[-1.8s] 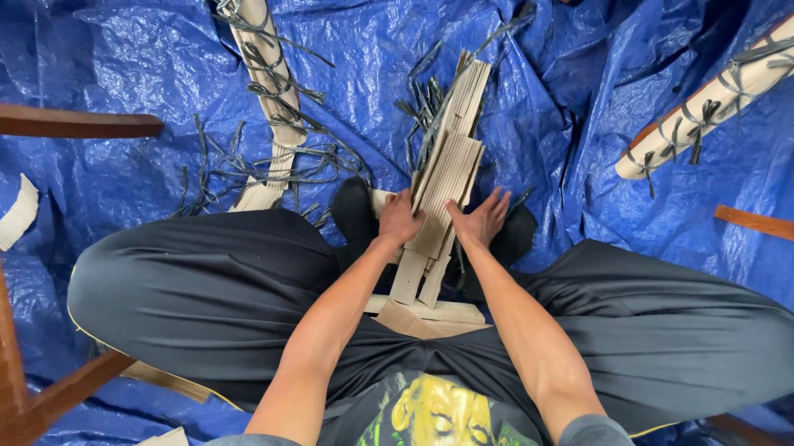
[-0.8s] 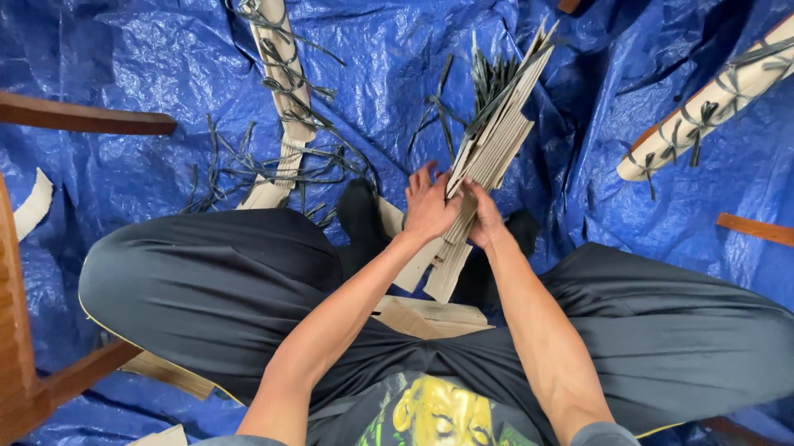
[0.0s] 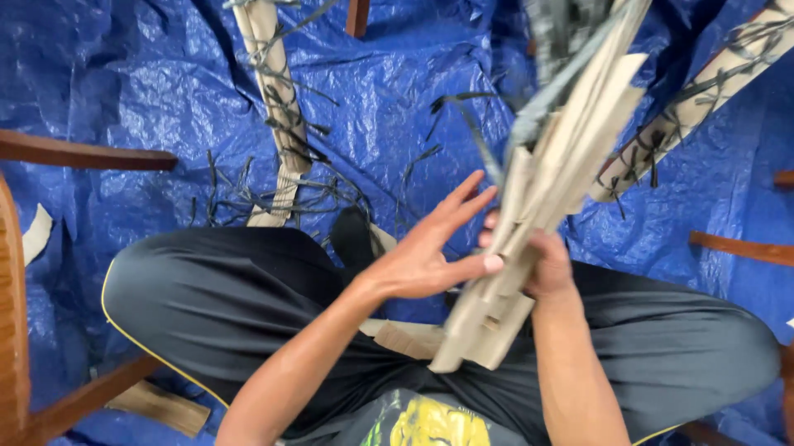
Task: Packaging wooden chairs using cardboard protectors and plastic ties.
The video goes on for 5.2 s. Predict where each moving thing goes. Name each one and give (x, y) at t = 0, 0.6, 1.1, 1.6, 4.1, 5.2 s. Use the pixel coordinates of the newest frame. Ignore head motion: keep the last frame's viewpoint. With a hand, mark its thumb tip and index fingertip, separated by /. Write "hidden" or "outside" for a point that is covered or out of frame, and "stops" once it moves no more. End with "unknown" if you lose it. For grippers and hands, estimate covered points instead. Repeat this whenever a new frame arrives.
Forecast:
bundle of cardboard strips and plastic ties: (552, 173) (586, 172) (487, 180) (537, 166) outside outside
carved wooden armchair with one cardboard-wrapped armrest: (275, 81) (275, 81) (275, 81) (275, 81) outside outside
left hand: (485, 248)/(481, 187) (408, 193)/(406, 186) (425, 207)/(426, 190) (381, 160)/(382, 150) outside outside
right hand: (529, 231)/(498, 207) (593, 245)/(524, 196) (478, 219)/(464, 205) (535, 212)/(492, 178) outside (486, 22)/(519, 40)

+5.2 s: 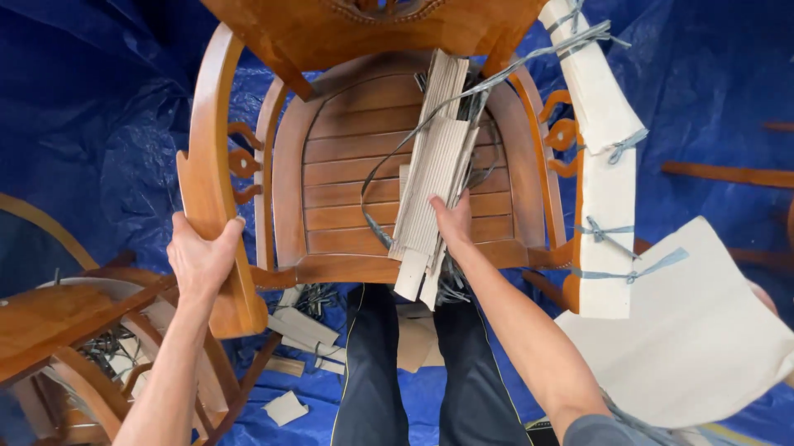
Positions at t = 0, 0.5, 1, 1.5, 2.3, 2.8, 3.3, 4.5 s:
bundle of cardboard strips and plastic ties: (438, 167) (440, 171) (446, 162) (499, 209) stops
carved wooden armchair with one cardboard-wrapped armrest: (378, 161) (377, 159) (373, 153) (370, 145) (400, 180) (426, 195) (463, 211) (421, 115)
stack of large corrugated cardboard sheets: (682, 328) (682, 328) (682, 328) (682, 328) (693, 341) (789, 328) outside outside
left hand: (239, 220)/(200, 218) (241, 228)/(204, 227) (245, 224)/(207, 219) (261, 214)/(210, 206) (443, 289)/(422, 262) (478, 292)/(464, 272) (507, 287)/(496, 268) (555, 235)/(513, 226)
right hand: (431, 199)/(450, 185) (446, 193)/(458, 178) (444, 199)/(485, 177) (515, 336)/(522, 329) (605, 392)/(591, 379) (682, 410)/(670, 393) (765, 389)/(754, 372) (674, 249)/(672, 249)

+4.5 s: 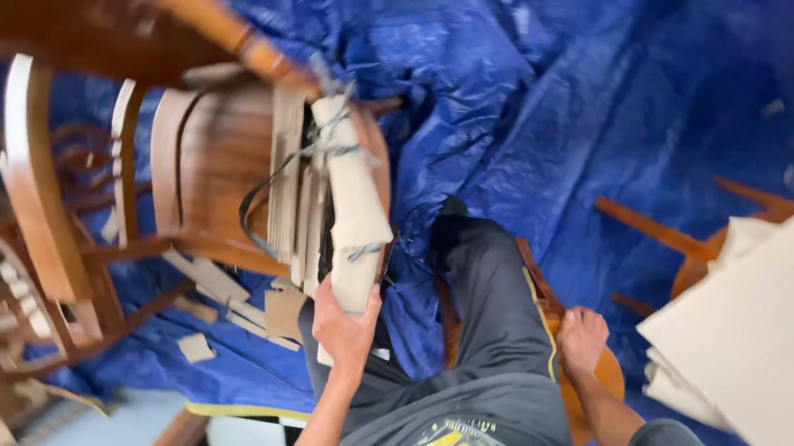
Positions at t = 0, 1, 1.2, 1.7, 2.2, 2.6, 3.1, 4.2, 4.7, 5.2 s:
bundle of cardboard strips and plastic ties: (295, 186) (295, 186) (295, 186) (295, 186) (276, 179) (206, 255) stops
carved wooden armchair with one cardboard-wrapped armrest: (230, 155) (171, 281) (177, 280) (184, 242) stops
grey plastic tie: hidden hidden hidden hidden hidden hidden hidden (246, 203) (229, 263) (304, 286)
left hand: (374, 288)/(332, 272) (308, 279)/(273, 278) (312, 278)/(277, 276) (313, 245)/(297, 229) (302, 219)/(272, 202) (299, 221)/(286, 219) (306, 219)/(292, 217) (251, 216)/(250, 217) (235, 276)/(243, 263) (327, 305)/(328, 298)
right hand: (569, 315)/(572, 314) (566, 244)/(568, 236) (502, 232)/(501, 226) (272, 229)/(270, 228) (278, 220)/(280, 221) (277, 223)/(280, 223) (274, 227)/(277, 227) (269, 228)/(271, 229) (250, 287)/(246, 278) (312, 299)/(317, 303)

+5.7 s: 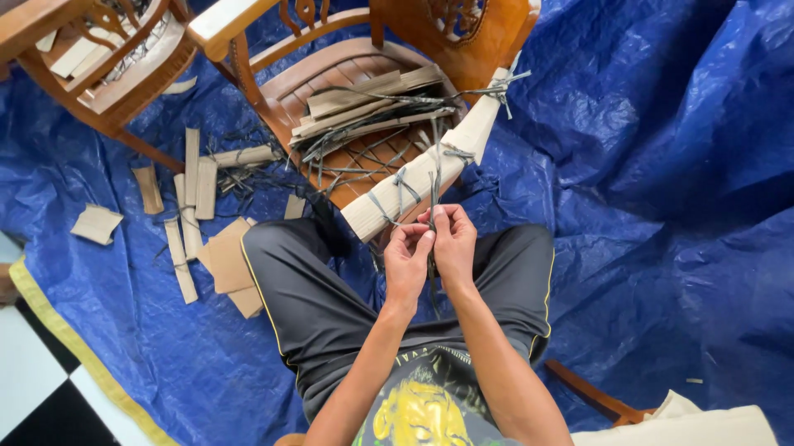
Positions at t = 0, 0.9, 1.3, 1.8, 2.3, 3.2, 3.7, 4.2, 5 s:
grey plastic tie: (433, 204) (442, 209) (447, 209) (458, 213) (496, 218) (388, 177) (417, 180) (397, 149) (419, 159)
left hand: (431, 233)/(428, 228) (442, 233)/(440, 226) (443, 237)/(440, 232) (446, 251)/(445, 248) (435, 266)/(435, 260) (380, 163)/(376, 161) (413, 170)/(407, 182) (408, 146)/(406, 150) (426, 158)/(420, 153)
right hand: (438, 207)/(429, 214) (447, 212)/(438, 219) (451, 211)/(442, 220) (462, 208)/(452, 213) (514, 198)/(505, 199) (441, 229)/(434, 228) (420, 198)/(416, 200) (435, 194)/(429, 195) (447, 194)/(441, 188)

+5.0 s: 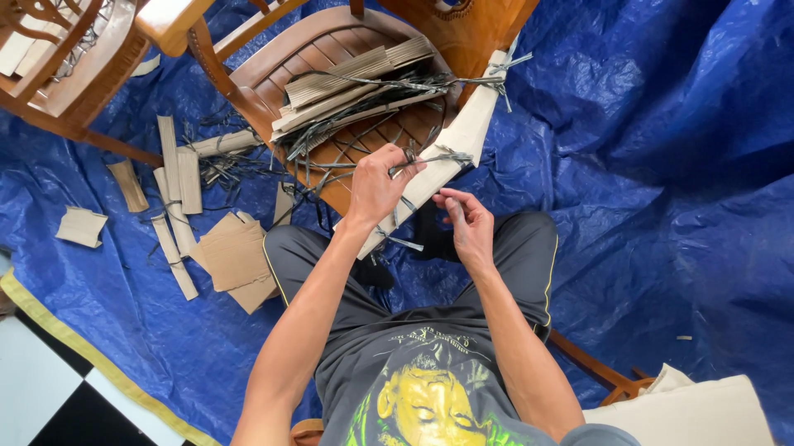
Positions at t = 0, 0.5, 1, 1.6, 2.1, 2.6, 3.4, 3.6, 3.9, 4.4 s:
grey plastic tie: (416, 164) (436, 176) (437, 178) (426, 171) (429, 169) (435, 163) (425, 173) (441, 178) (437, 173) (430, 168)
left hand: (423, 166)/(416, 159) (435, 183)/(429, 174) (440, 182)/(445, 169) (417, 167)/(422, 159) (429, 165)/(415, 166) (439, 165)/(425, 166) (425, 156)/(419, 153) (432, 179)/(434, 165) (433, 179)/(433, 168) (426, 165)/(423, 156)
right hand: (448, 199)/(441, 191) (437, 168)/(437, 164) (427, 180)/(425, 173) (432, 178)/(427, 180) (433, 184)/(438, 178) (435, 179)/(442, 178) (440, 194)/(441, 201) (450, 183)/(450, 188) (455, 182)/(450, 179) (431, 178)/(436, 180)

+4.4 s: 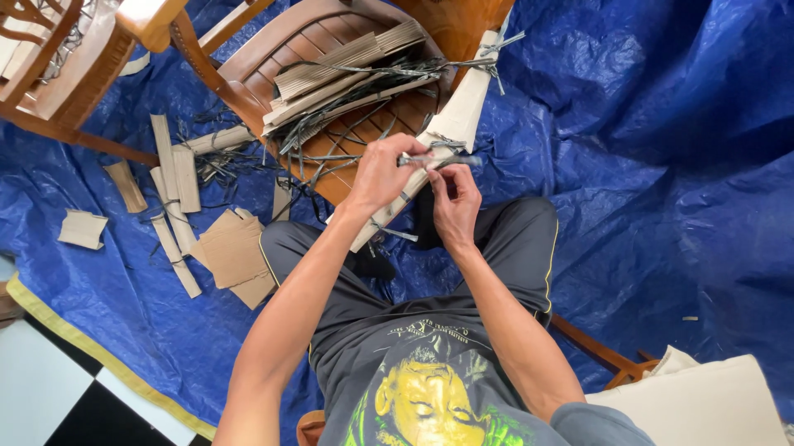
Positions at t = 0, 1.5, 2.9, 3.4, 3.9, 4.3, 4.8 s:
grey plastic tie: (429, 162) (438, 166) (434, 169) (433, 174) (433, 181) (441, 160) (435, 166)
left hand: (425, 159)/(422, 151) (429, 165)/(427, 155) (421, 173)/(423, 152) (405, 153)/(407, 152) (424, 174)/(417, 169) (435, 158)/(431, 148) (422, 170)/(427, 160)
right hand: (431, 173)/(436, 174) (431, 170)/(429, 164) (436, 171)/(435, 169) (439, 178)/(441, 178) (440, 159)/(437, 159) (430, 167)/(431, 165) (433, 165)/(431, 174)

